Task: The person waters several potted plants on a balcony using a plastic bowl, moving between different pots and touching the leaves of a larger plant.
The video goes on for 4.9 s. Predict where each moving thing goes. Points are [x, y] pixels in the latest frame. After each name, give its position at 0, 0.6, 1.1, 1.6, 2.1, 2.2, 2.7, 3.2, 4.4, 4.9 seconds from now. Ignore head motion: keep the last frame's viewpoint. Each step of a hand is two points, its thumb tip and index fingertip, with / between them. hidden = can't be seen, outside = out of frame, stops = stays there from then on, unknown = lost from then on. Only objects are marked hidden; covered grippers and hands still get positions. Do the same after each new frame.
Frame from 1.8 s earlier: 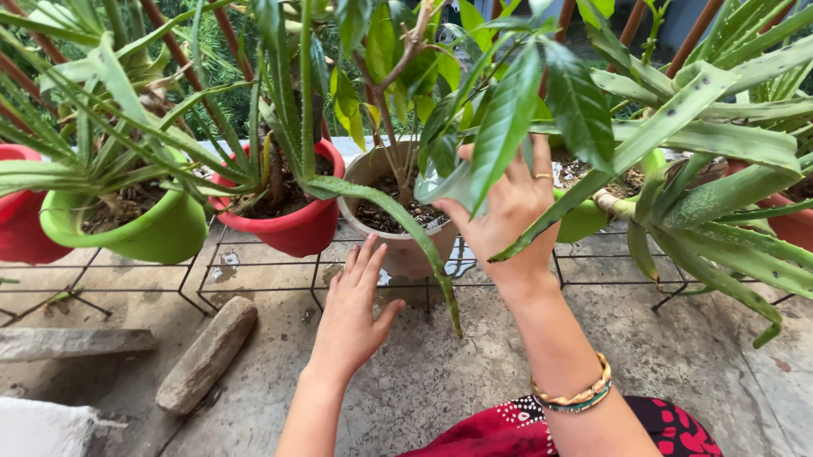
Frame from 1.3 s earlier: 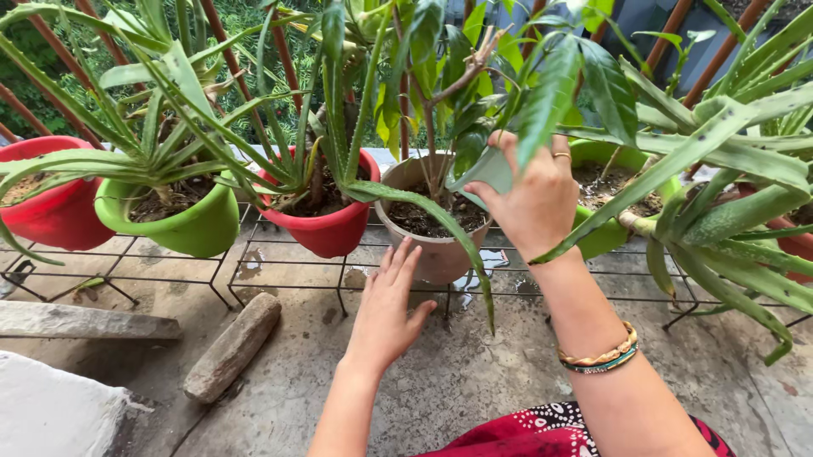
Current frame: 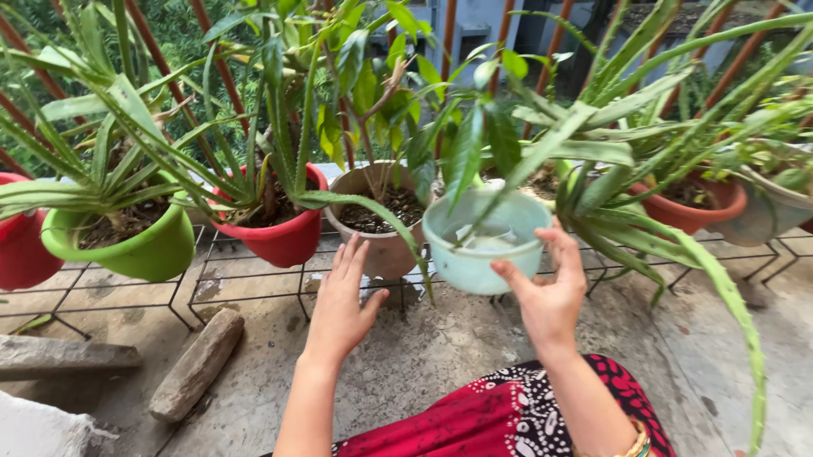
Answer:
pale green plastic bowl: [486, 240] [650, 318] outside outside [797, 198] [794, 195] [781, 188] [770, 183] [788, 187] outside
left hand: [385, 294]/[365, 240] [455, 315]/[454, 269] [625, 307]/[633, 264] [585, 268]/[593, 231] [587, 270]/[598, 233] [588, 270]/[599, 232] [590, 270]/[601, 229] [588, 269]/[601, 228] [595, 281]/[601, 230] [600, 284]/[601, 231]
right hand: [494, 262]/[538, 231] [699, 369]/[771, 313] outside outside [779, 208]/outside [774, 206]/outside [762, 202]/[807, 169] [745, 199]/[785, 163] [782, 186]/outside outside

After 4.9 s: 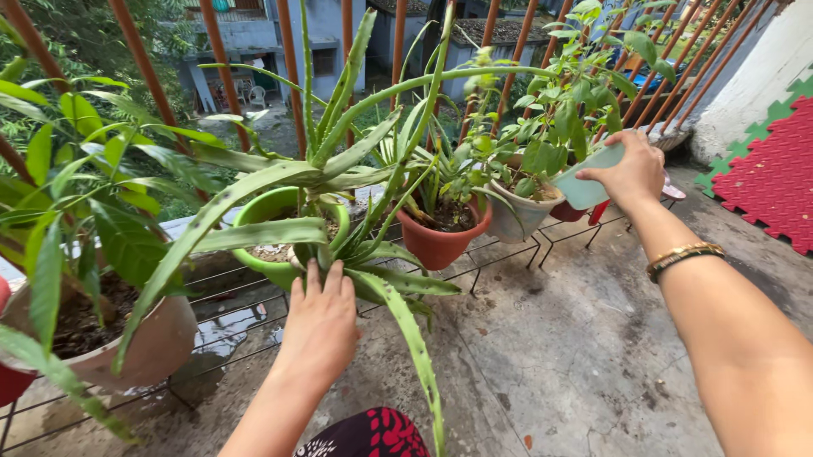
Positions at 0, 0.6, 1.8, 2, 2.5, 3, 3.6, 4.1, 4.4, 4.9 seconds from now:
pale green plastic bowl: [588, 176] [584, 142] [638, 153] [658, 152] [676, 110] [679, 78] [651, 169] outside hidden hidden
left hand: [352, 335]/[343, 275] [350, 333]/[342, 276] [328, 317]/[336, 300] [411, 214]/[428, 184] [406, 208]/[442, 170] [403, 213]/[435, 173] [416, 241]/[429, 201] [451, 276]/[477, 221] outside outside
right hand: [580, 179]/[610, 147] [567, 162]/[583, 123] [631, 156]/[661, 127] [640, 157]/[666, 125] [638, 140]/[650, 110] [625, 98]/[641, 87] [652, 173]/[687, 181] outside unknown

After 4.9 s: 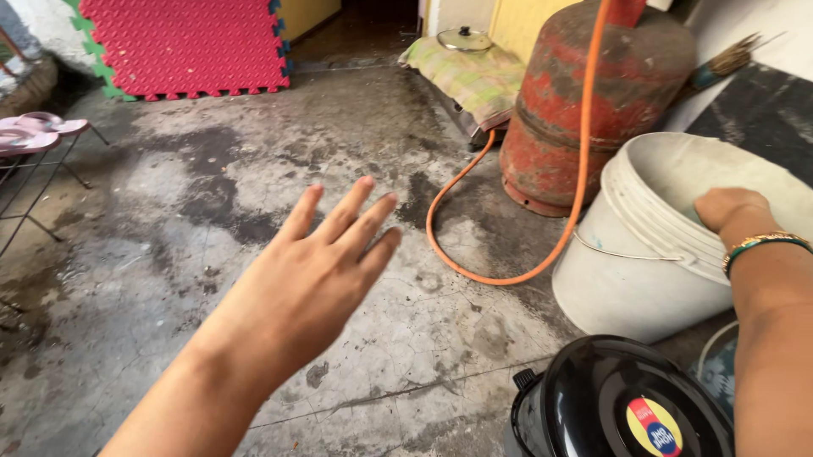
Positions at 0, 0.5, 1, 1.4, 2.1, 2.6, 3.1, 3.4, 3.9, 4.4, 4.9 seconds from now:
pale green plastic bowl: [694, 215] hidden hidden hidden [665, 78] [274, 158] outside outside outside outside outside
left hand: [345, 273]/[393, 224] [337, 283]/[375, 236] [324, 283]/[358, 238] [286, 296]/[312, 241] [254, 322]/[289, 257] [45, 379]/outside outside outside outside outside outside
right hand: [719, 214]/[712, 217] [680, 221]/[674, 223] [669, 231]/[661, 226] [672, 236]/[663, 226] [691, 111]/[696, 86] [342, 174]/[323, 160] outside outside outside outside outside

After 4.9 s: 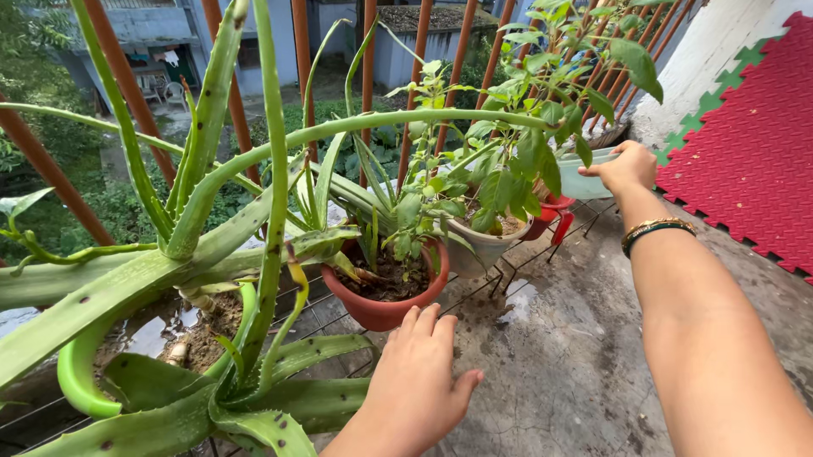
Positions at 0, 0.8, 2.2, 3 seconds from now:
pale green plastic bowl: [587, 174] [603, 195] [555, 230] [451, 278]
left hand: [476, 379]/[447, 319] [471, 382]/[446, 321] [425, 409]/[408, 350] outside/[388, 408]
right hand: [581, 172]/[613, 162] [601, 194]/[632, 193] [557, 239]/[587, 229] [449, 288]/[484, 252]

